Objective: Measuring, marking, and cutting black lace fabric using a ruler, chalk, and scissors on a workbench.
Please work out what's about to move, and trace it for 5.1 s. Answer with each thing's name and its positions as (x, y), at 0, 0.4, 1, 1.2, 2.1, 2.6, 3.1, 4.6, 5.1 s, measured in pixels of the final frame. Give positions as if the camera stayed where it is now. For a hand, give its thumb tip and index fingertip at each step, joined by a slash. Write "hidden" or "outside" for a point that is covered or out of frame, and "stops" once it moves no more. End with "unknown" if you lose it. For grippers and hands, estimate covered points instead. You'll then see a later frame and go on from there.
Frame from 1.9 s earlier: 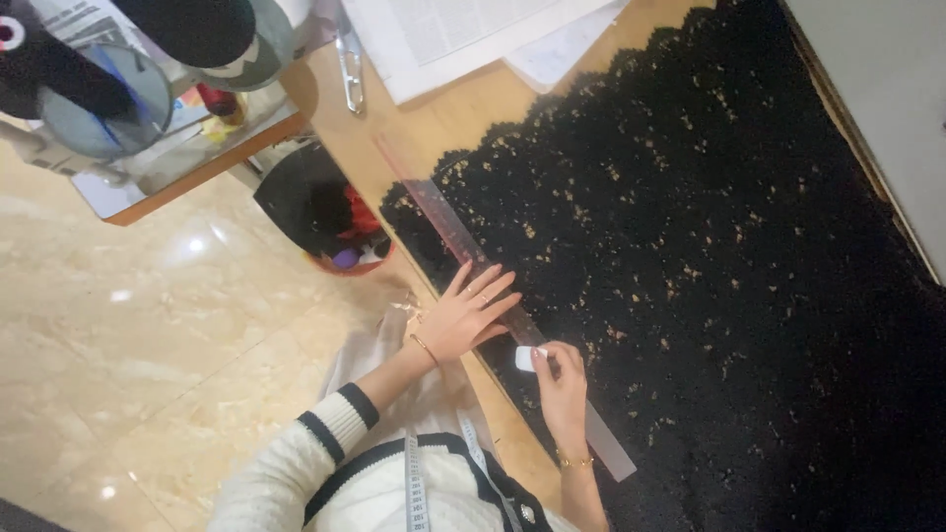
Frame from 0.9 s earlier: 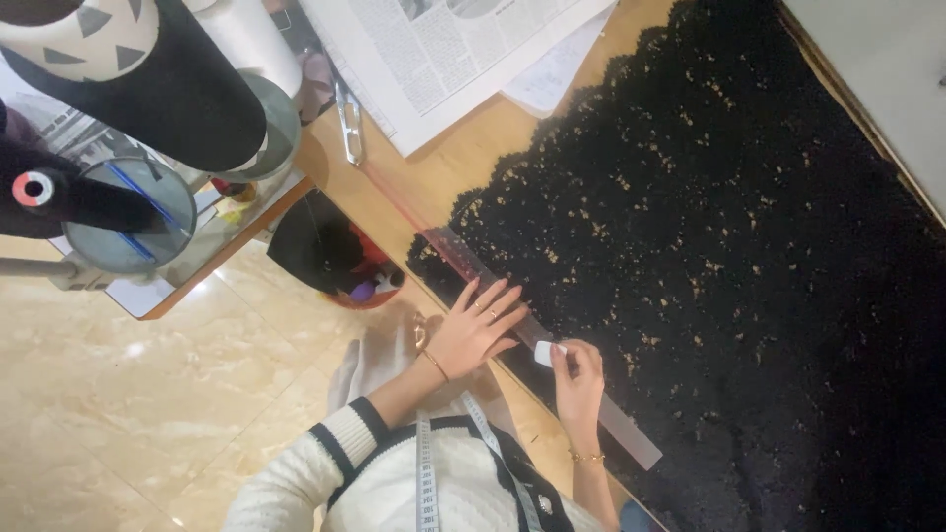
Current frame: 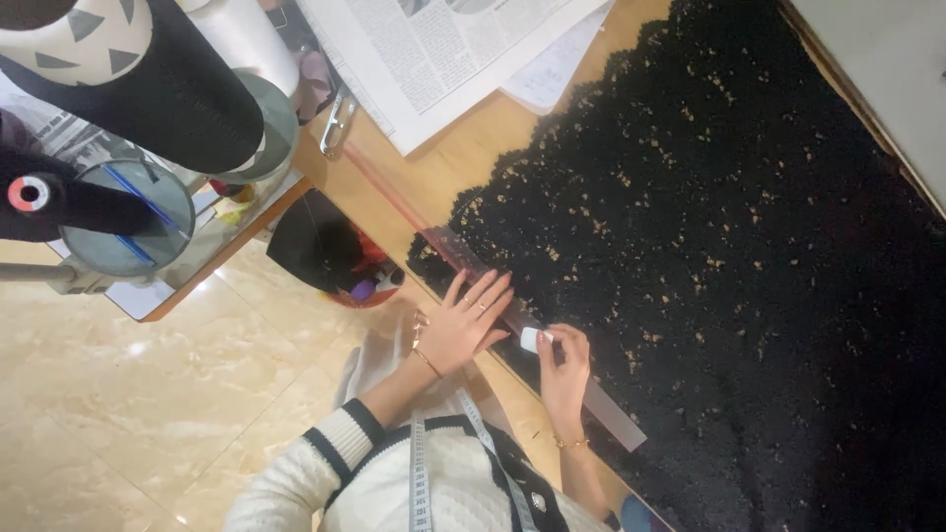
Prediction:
clear ruler with red stripe: (489, 293) (481, 281) (466, 265) (464, 264) (464, 268) (455, 257) (448, 253) (541, 331) (593, 387)
white tailor's chalk: (531, 340) (521, 332) (505, 315) (504, 313) (633, 405) (618, 436) (628, 417) (603, 437) (648, 511)
left hand: (509, 334)/(513, 293) (509, 335)/(511, 291) (503, 327)/(503, 285) (502, 325)/(499, 282) (521, 343)/(518, 314) (566, 430)/(596, 415) (575, 431)/(599, 416) (552, 377)/(562, 373) unknown
right hand: (541, 333)/(542, 336) (531, 324)/(532, 327) (514, 311)/(515, 314) (513, 309)/(513, 312) (649, 410)/(640, 407) (621, 438)/(632, 435) (631, 422)/(640, 418) (621, 446)/(611, 393) (651, 520)/(649, 501)

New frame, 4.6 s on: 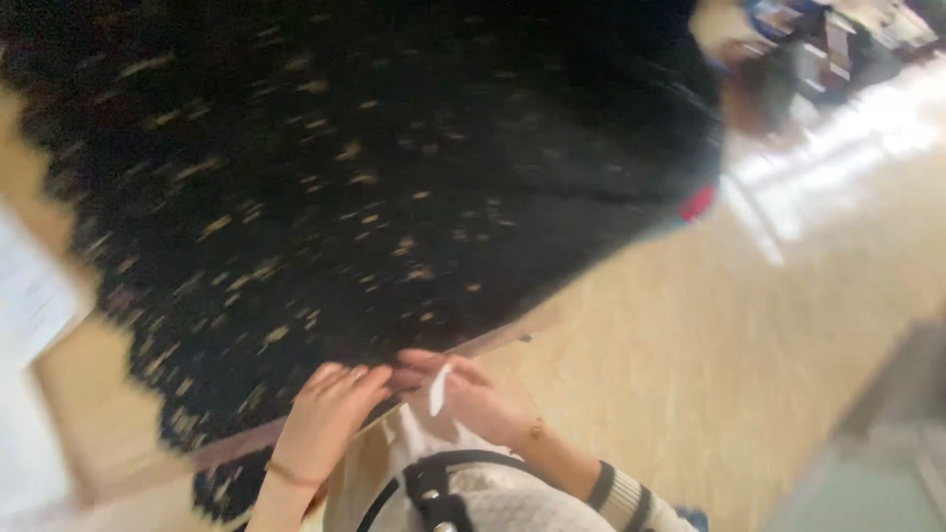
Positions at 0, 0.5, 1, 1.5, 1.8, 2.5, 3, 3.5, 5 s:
clear ruler with red stripe: (318, 420) (414, 347) (364, 356) (507, 181) (634, 144) (628, 188) (636, 182) (681, 232) (523, 182)
white tailor's chalk: (439, 389) (545, 320) (540, 298) (641, 248) (694, 280) (697, 301) (700, 292) (728, 329) (641, 242)
newspaper pattern piece: (22, 429) (22, 429) (22, 429) (99, 188) (304, 99) (380, 124) (400, 112) (500, 130) (396, 187)
right hand: (447, 380)/(407, 357) (552, 321)/(539, 315) (534, 315)/(512, 302) (640, 259)/(622, 251) (697, 281)/(690, 276) (702, 299)/(681, 290) (706, 293)/(681, 287) (735, 330)/(709, 322) (652, 252)/(618, 240)

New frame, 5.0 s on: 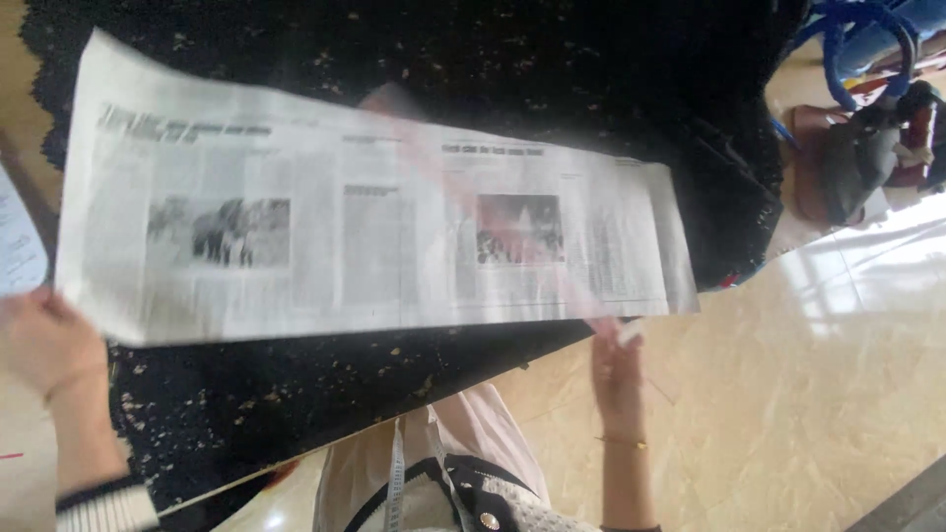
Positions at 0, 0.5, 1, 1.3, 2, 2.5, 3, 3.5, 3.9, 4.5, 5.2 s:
clear ruler with red stripe: (517, 239) (446, 278) (438, 261) (441, 268) (448, 267) (447, 267) (450, 267) (451, 268) (449, 269) stops
white tailor's chalk: (631, 331) (561, 303) (546, 327) (537, 344) (525, 344) (520, 343) (515, 348) (515, 347) (518, 350) (517, 349) (557, 351)
newspaper pattern piece: (384, 222) (482, 209) stops
left hand: (55, 296)/(53, 298) (364, 236)/(350, 220) (399, 240)/(373, 228) (399, 250)/(373, 234) stops
right hand: (641, 344)/(607, 323) (572, 308)/(561, 304) (558, 320)/(550, 326) (549, 341)/(544, 345) (536, 338)/(529, 344) (531, 340)/(525, 346) (528, 344)/(517, 350) (527, 341)/(517, 350) (530, 343)/(519, 349) (530, 342)/(522, 350) (566, 349)/(560, 349)

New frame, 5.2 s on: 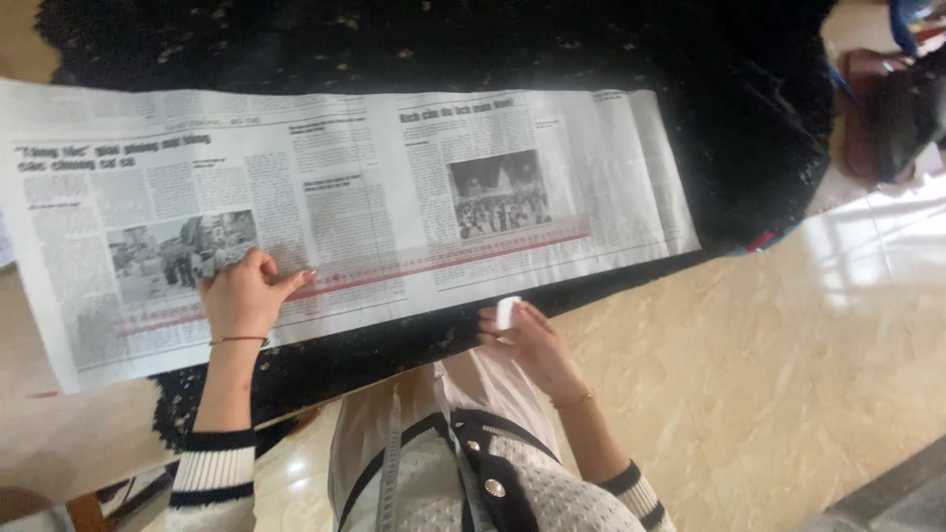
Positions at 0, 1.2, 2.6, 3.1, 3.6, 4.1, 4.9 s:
clear ruler with red stripe: (364, 272) (368, 275) (368, 276) (367, 275) (355, 283) (288, 325) (197, 227)
white tailor's chalk: (506, 312) (482, 329) (551, 270) (549, 277) (668, 269) (669, 243) (352, 301)
newspaper pattern piece: (359, 211) (359, 211) (359, 211) (359, 211) (363, 215) (360, 214) (256, 238)
left hand: (310, 279)/(272, 279) (313, 279)/(274, 279) (314, 280)/(276, 282) (314, 278)/(281, 280) (304, 286)/(278, 288) (251, 337)/(219, 342) (112, 372)/(95, 395)
right hand: (513, 305)/(508, 310) (485, 315)/(485, 325) (559, 264)/(564, 260) (560, 271)/(561, 273) (669, 271)/(664, 270) (675, 240)/(664, 247) (363, 293)/(365, 292)

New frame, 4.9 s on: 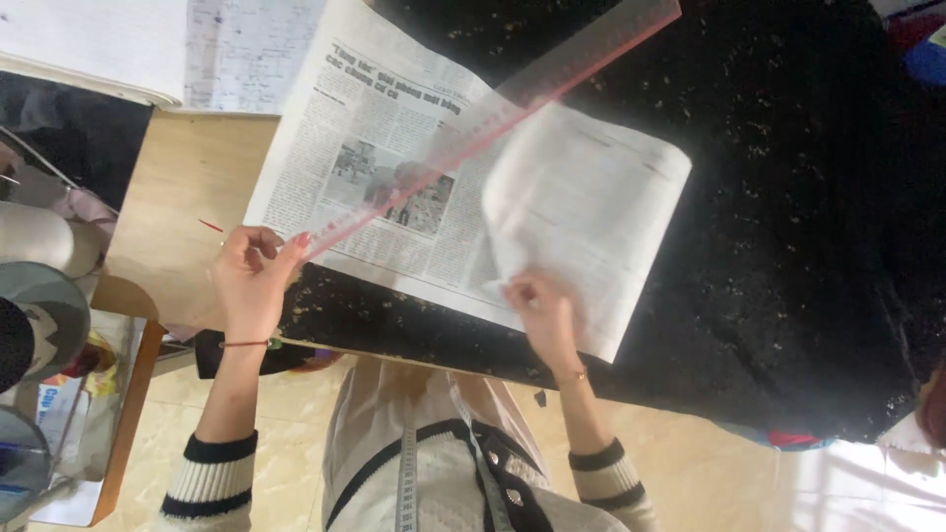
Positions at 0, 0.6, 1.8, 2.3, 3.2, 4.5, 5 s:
clear ruler with red stripe: (432, 167) (365, 216) (291, 184) (299, 153) (429, 199) (501, 163) (396, 142)
white tailor's chalk: (498, 290) (586, 262) hidden (300, 93) (479, 337) (461, 230) (358, 229)
newspaper pattern piece: (466, 199) (439, 206) hidden (120, 80) (305, 196) (189, 115) (5, 4)
left hand: (306, 238)/(280, 248) (265, 283)/(242, 291) (169, 388)/(159, 400) (246, 340)/(236, 343) (470, 302)/(466, 302) (18, 142)/outside outside
right hand: (512, 288)/(513, 289) (595, 255)/(591, 261) unknown

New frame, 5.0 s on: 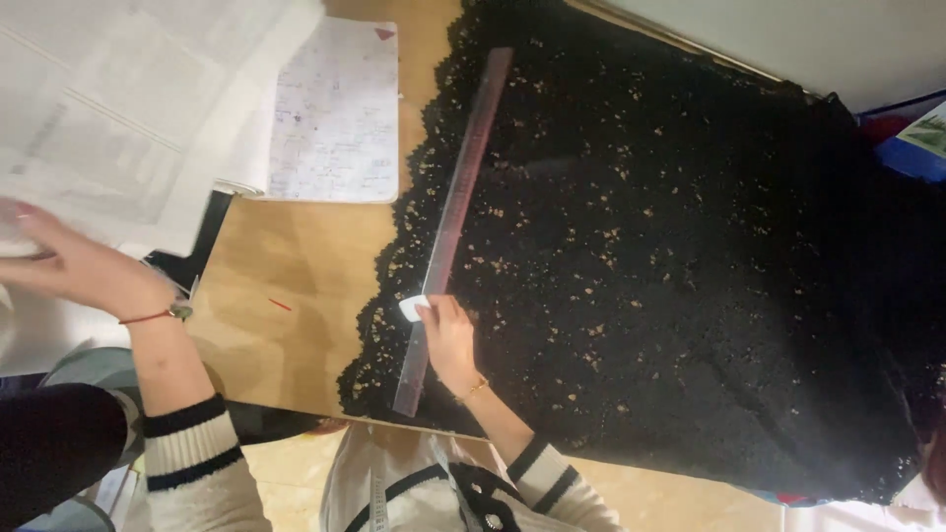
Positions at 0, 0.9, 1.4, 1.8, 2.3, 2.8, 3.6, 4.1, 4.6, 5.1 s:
clear ruler with red stripe: (451, 229) (570, 277) (539, 273) (575, 283) (609, 217) (588, 130) (536, 77) (536, 70) (541, 64) (539, 60)
white tailor's chalk: (412, 307) (523, 350) (497, 359) (527, 362) (552, 293) (552, 218) (684, 135) (709, 111) (716, 98) (707, 91)
newspaper pattern piece: (111, 111) (245, 131) stops
left hand: (17, 217)/outside (514, 195)/(509, 156) (503, 165)/(485, 126) (520, 170)/(504, 136) (513, 143)/(488, 120) (601, 108)/(604, 126) (535, 65)/(524, 36) (409, 27)/(385, 1) (413, 27)/outside (395, 23)/outside
right hand: (423, 306)/(426, 304) (530, 352)/(530, 355) (502, 361)/(508, 362) (531, 363)/(534, 366) (557, 295)/(559, 297) (566, 215)/(560, 215) (693, 130)/(693, 141) (719, 110)/(709, 119) (723, 97)/(716, 103) (717, 90)/(709, 95)

